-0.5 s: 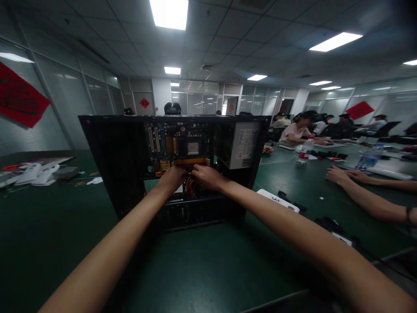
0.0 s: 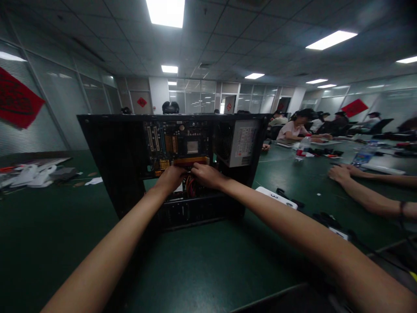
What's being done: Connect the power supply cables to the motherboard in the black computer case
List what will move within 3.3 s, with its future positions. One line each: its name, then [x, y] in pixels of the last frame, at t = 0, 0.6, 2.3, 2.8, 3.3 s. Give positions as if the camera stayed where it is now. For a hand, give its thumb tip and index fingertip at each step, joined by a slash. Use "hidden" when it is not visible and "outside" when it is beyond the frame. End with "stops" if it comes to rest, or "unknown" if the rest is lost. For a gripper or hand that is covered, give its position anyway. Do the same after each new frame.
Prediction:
right hand: [195, 176]/[192, 175] [197, 173]/[195, 173] [200, 174]/[200, 175] stops

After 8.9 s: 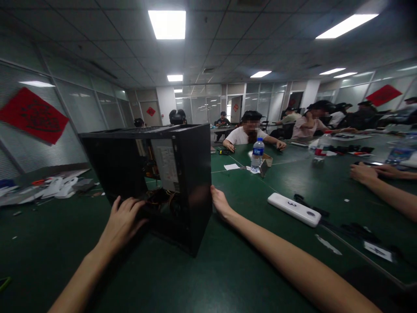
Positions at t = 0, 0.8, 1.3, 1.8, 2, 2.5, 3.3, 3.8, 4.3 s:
black computer case: [160, 183] [184, 182] [181, 179] stops
multicolored power cable bundle: [163, 201] [163, 201] [203, 189] [192, 185] [195, 185] [194, 184] [195, 178] [201, 188] [200, 194]
left hand: [146, 217]/[145, 204] [194, 207]/[195, 205] [195, 206]/[197, 203] unknown

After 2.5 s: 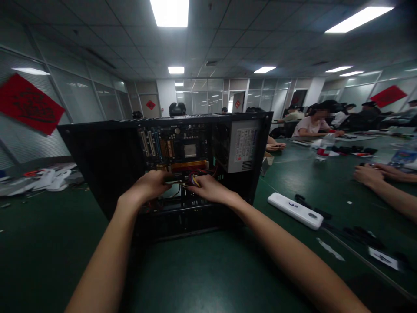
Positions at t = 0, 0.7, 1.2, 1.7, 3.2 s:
multicolored power cable bundle: [190, 182] [191, 175] [197, 186] [195, 192] [196, 187]
left hand: [170, 185]/[176, 177] [169, 182]/[172, 178] [170, 198]/[177, 187] [177, 201]/[185, 194] [203, 168]/[204, 164]
right hand: [188, 187]/[194, 191] [189, 174]/[195, 182] [202, 161]/[198, 161] unknown

